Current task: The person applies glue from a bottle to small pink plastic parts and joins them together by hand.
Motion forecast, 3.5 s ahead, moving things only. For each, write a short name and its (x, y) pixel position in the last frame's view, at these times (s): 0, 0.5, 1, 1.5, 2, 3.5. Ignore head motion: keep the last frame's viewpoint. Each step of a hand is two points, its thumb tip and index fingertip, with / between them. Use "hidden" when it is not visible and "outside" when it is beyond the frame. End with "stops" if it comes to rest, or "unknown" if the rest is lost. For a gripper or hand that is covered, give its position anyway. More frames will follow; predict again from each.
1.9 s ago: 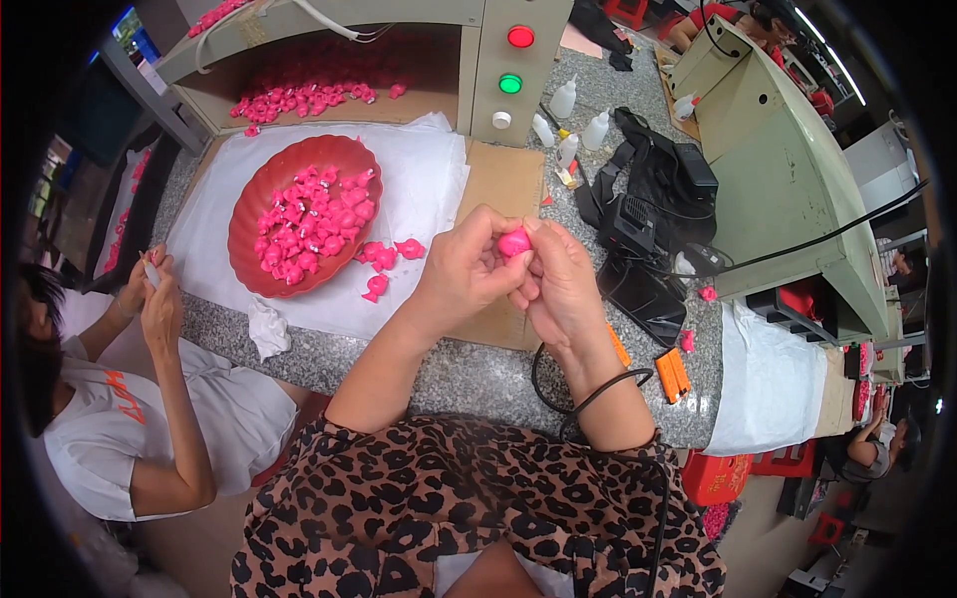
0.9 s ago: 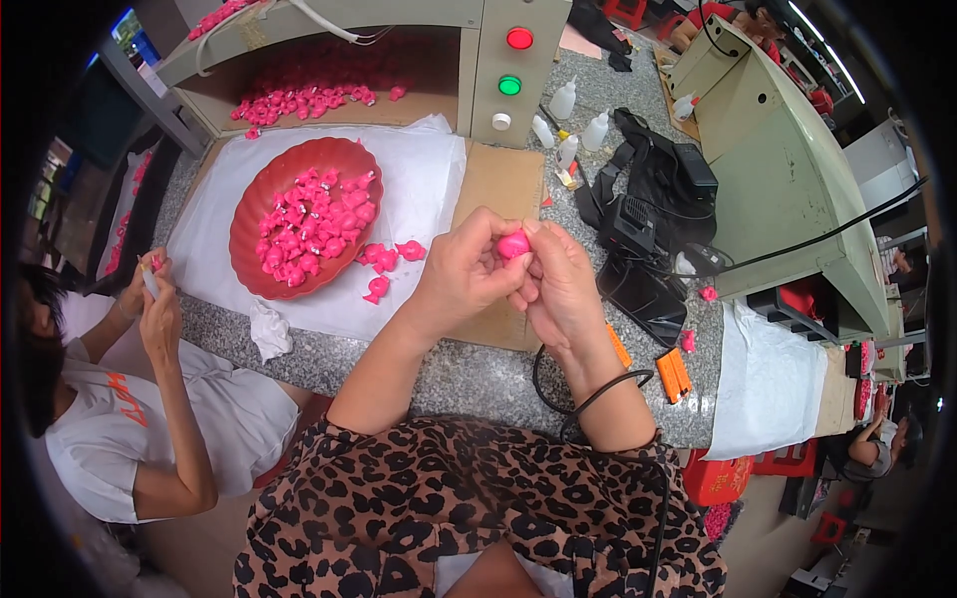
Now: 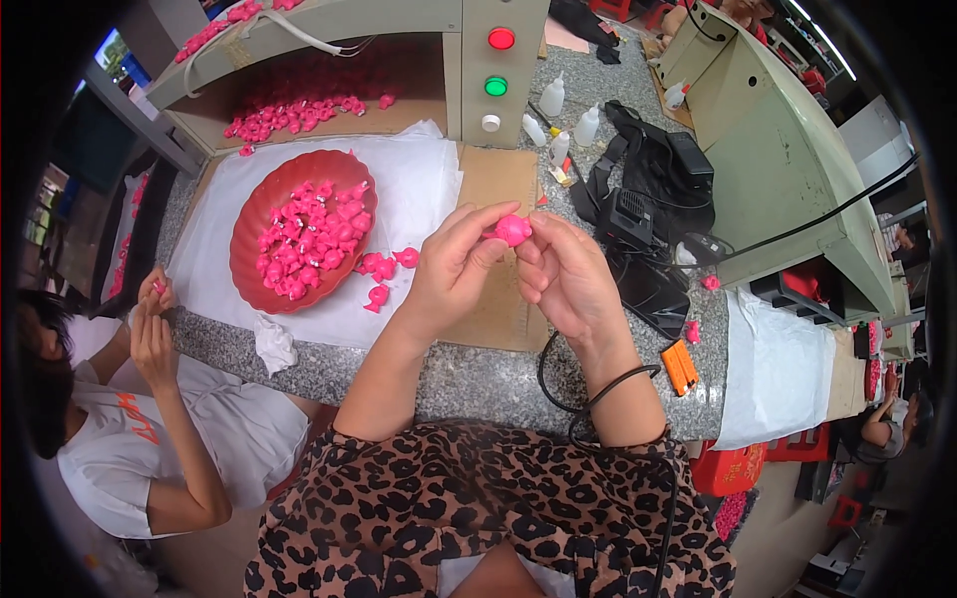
left hand: (506, 246)/(512, 215) (510, 253)/(511, 214) (513, 258)/(515, 220) (514, 260)/(520, 226) (511, 257)/(520, 225) (498, 252)/(502, 238)
right hand: (543, 217)/(535, 232) (543, 216)/(520, 238) (541, 220)/(526, 244) (541, 227)/(539, 252) (539, 228)/(536, 252) (528, 227)/(526, 246)

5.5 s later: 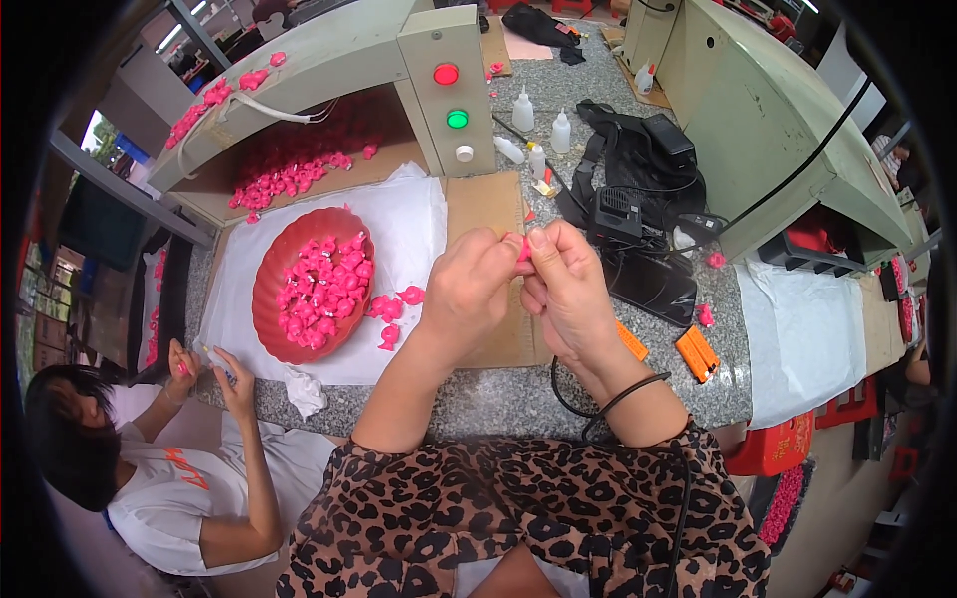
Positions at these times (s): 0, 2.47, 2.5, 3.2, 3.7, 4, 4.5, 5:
small round pink plastic part: (523, 251) (519, 251) (518, 251) (520, 251) (521, 251) (521, 251) (514, 246) (505, 235)
left hand: (516, 261)/(515, 253) (511, 265)/(512, 254) (512, 265)/(512, 253) (510, 266)/(513, 253) (510, 265)/(511, 255) (513, 265)/(513, 256) (512, 259)/(504, 241) (505, 252)/(502, 219)

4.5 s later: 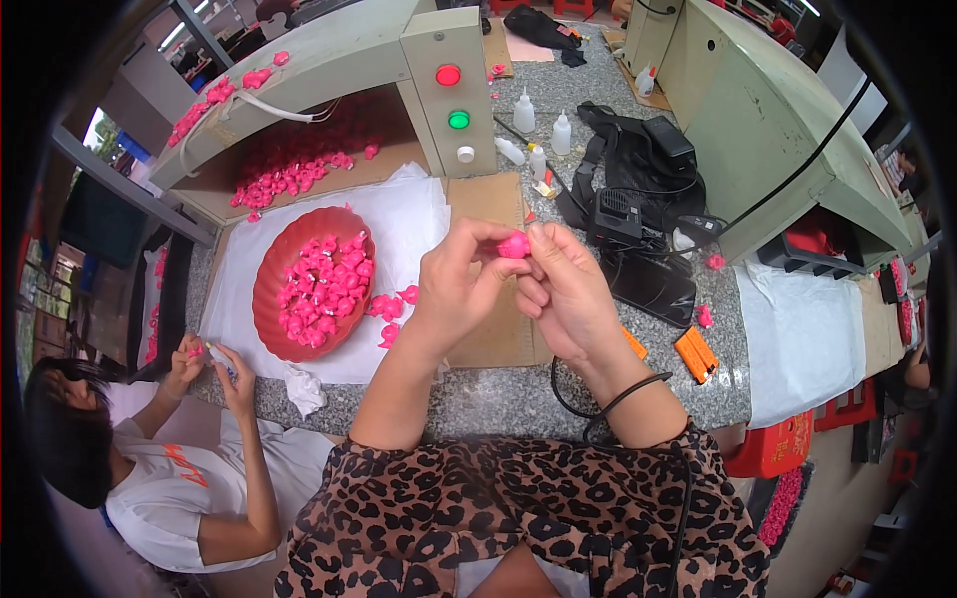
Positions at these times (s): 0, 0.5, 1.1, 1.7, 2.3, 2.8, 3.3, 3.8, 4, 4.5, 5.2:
left hand: (513, 259)/(505, 240) (506, 251)/(503, 219) (503, 254)/(512, 209) (505, 259)/(514, 211) (506, 265)/(521, 222) (509, 267)/(520, 221) (510, 273)/(525, 229) (510, 278)/(527, 229) (518, 280)/(530, 229) stops
right hand: (543, 231)/(538, 253) (539, 235)/(527, 247) (537, 237)/(520, 248) (538, 239)/(517, 251) (526, 264)/(523, 263) (522, 264)/(517, 228) (529, 271)/(523, 236) (529, 275)/(527, 240) stops

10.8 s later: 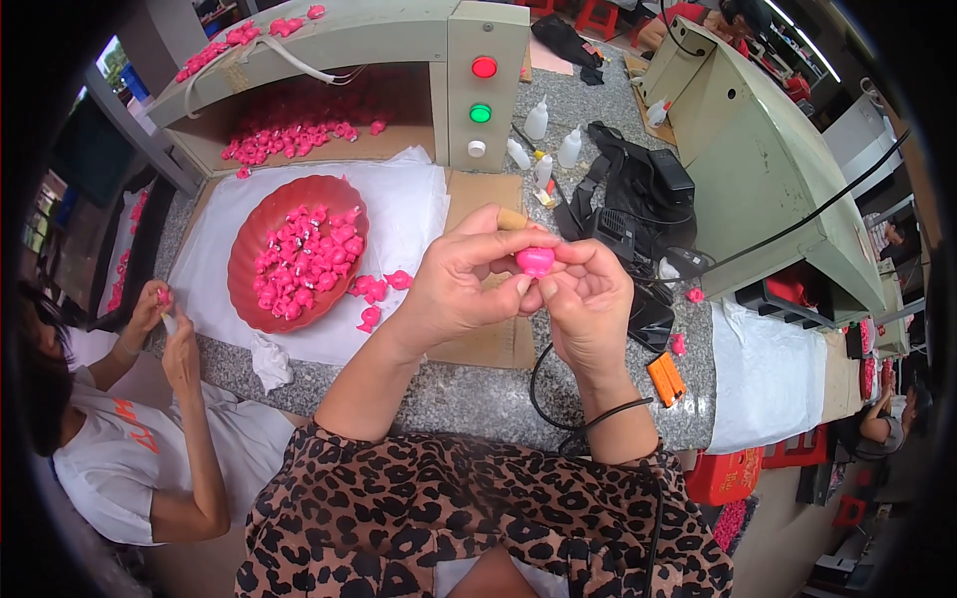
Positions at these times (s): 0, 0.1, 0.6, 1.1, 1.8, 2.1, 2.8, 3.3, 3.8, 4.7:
left hand: (533, 283)/(554, 240) (533, 284)/(554, 241) (537, 282)/(554, 222) (539, 281)/(556, 227) (522, 258)/(540, 222) (521, 257)/(541, 223) (522, 240)/(522, 260) (506, 230)/(512, 260) (503, 231)/(510, 261) (510, 243)/(512, 261)

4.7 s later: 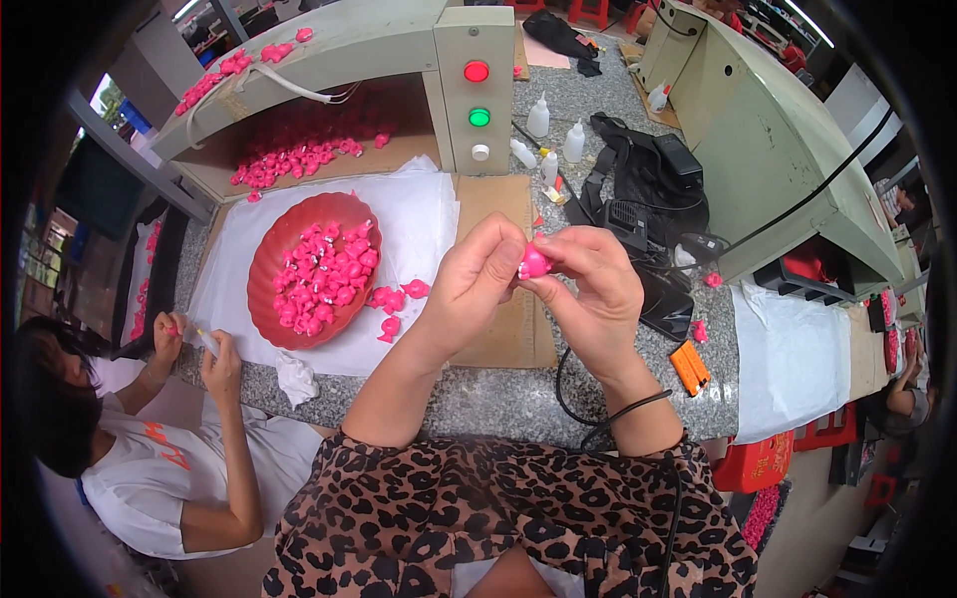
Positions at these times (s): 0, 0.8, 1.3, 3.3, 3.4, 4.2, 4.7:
small round pink plastic part: (534, 262) (529, 269) (527, 274) (533, 239) (530, 239) (532, 244) (536, 247)
left hand: (515, 245)/(520, 263) (505, 228)/(523, 269) (508, 227)/(523, 270) (529, 259)/(529, 260) (526, 260)/(526, 261) (539, 267)/(522, 236) (540, 273)/(537, 221)
right hand: (532, 281)/(541, 246) (517, 298)/(537, 252) (509, 302)/(536, 271) (548, 260)/(537, 218) (549, 260)/(535, 220) (554, 265)/(542, 216) (554, 269)/(543, 221)

